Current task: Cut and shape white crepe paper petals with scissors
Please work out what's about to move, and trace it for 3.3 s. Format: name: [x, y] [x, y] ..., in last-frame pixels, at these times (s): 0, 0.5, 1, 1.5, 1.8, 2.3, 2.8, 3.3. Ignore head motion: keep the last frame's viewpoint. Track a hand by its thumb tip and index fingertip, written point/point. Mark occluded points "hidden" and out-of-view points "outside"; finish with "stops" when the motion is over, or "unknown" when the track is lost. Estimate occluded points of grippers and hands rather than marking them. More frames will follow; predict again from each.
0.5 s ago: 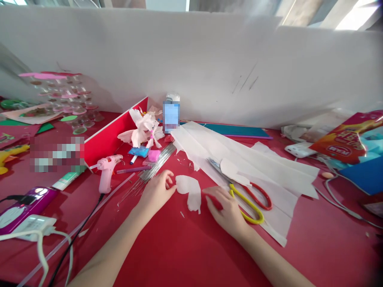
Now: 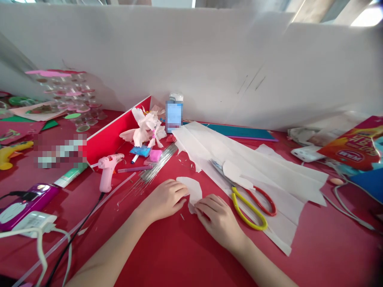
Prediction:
white crepe paper wing-shaped petal: [191, 192] [191, 194] [185, 196] stops
white crepe paper wing-shaped petal: [192, 191] [206, 189] [205, 198] stops
left hand: [183, 198]/[194, 195] [192, 203]/[190, 177] [184, 212]/[184, 182] [185, 213]/[196, 191] [183, 213]/[195, 191] [178, 213]/[175, 198] [158, 193]/[162, 177] [184, 201]/[191, 185]
right hand: [199, 209]/[193, 213] [223, 202]/[227, 210] [209, 220]/[200, 197] [206, 215]/[197, 193] [202, 216]/[194, 192] [211, 226]/[195, 207] [212, 224]/[195, 205] [214, 212]/[201, 194]

